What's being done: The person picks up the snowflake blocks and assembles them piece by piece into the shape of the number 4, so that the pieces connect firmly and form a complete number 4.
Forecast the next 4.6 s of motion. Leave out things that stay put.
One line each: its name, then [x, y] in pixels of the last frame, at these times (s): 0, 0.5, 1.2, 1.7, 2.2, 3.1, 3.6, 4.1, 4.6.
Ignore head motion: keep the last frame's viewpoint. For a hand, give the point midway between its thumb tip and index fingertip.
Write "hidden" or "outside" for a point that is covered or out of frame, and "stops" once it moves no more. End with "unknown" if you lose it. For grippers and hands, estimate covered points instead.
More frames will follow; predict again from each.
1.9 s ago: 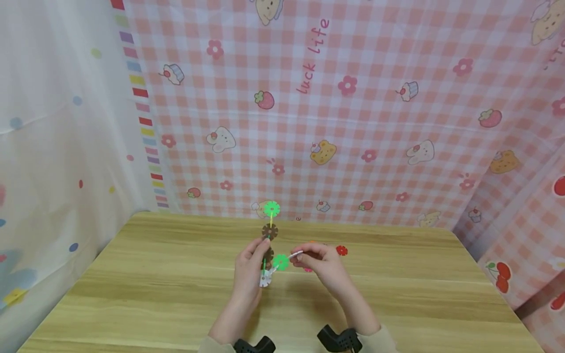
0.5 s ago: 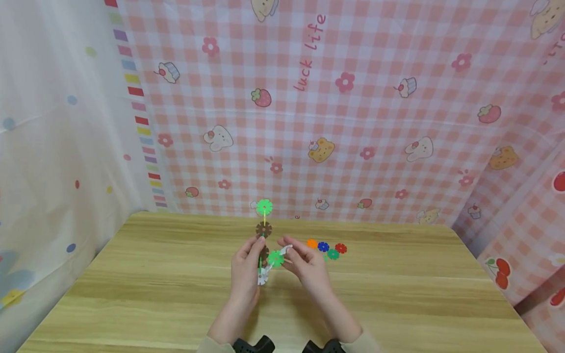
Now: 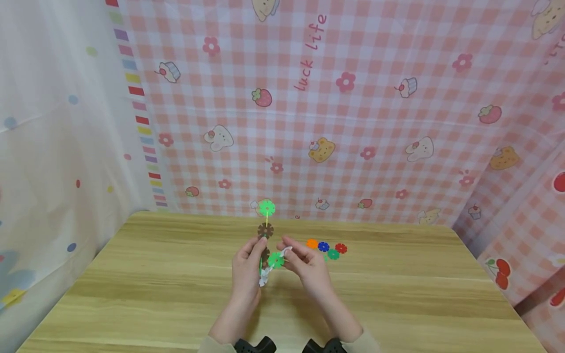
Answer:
red snowflake block: [341, 248] [341, 248] [341, 248] [341, 248] [341, 249] [342, 250] [349, 256] stops
right hand: [282, 241] [281, 243] [279, 245] [284, 240] [331, 233] [337, 247] [342, 249] [341, 255] [345, 257]

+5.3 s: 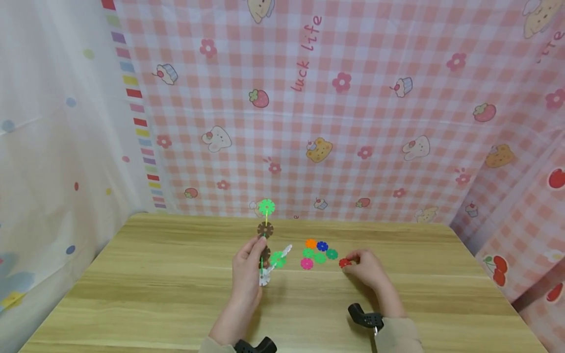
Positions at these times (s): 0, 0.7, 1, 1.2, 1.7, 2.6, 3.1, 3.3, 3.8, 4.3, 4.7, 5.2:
red snowflake block: [344, 263] [343, 262] [339, 266] [341, 266] [340, 268] [313, 245] [303, 243] [302, 243] [298, 245] stops
right hand: [341, 261] [340, 260] [338, 265] [339, 266] [339, 265] [312, 243] [301, 243] [300, 243] [295, 247] [292, 253] [294, 249] [314, 241]

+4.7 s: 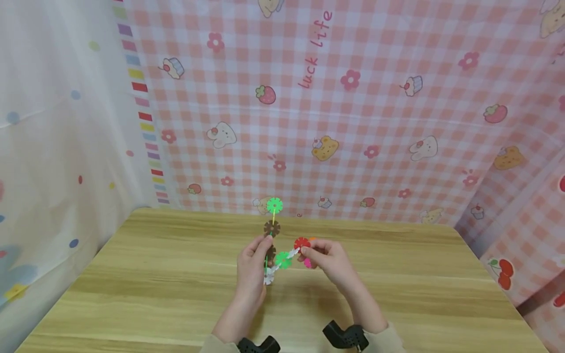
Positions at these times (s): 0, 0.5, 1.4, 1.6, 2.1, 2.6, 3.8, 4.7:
dark green snowflake block: hidden hidden [335, 253] [336, 254] [331, 250] [322, 239] [310, 239] [306, 237]
right hand: [298, 248] [318, 240] [330, 247] [330, 249] [329, 245] [321, 232] [310, 234] [305, 227]

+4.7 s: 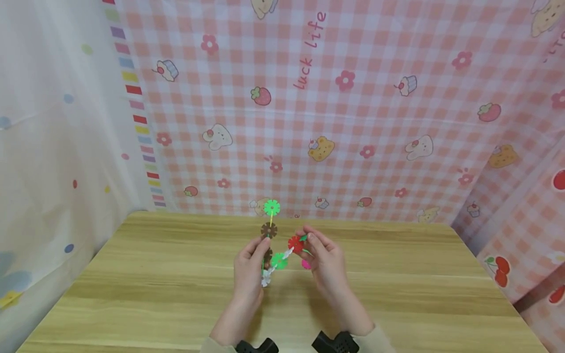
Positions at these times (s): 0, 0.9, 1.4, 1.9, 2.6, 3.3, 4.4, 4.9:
light green snowflake block: [321, 258] [321, 258] [321, 258] [321, 258] [321, 258] [322, 258] [322, 240] [322, 234]
right hand: [302, 228] [302, 229] [303, 229] [310, 228] [318, 250] [318, 256] [322, 235] [321, 231]

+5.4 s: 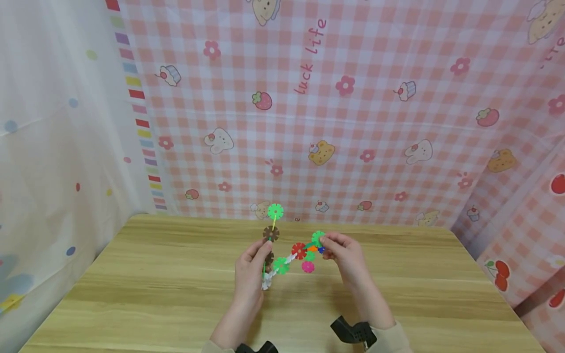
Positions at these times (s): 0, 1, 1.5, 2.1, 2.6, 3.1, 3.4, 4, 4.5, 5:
multicolored snowflake block assembly: [270, 254] [272, 256] [273, 256] [275, 257] [274, 257] [276, 256] [275, 252] [275, 246] [275, 246] [280, 245]

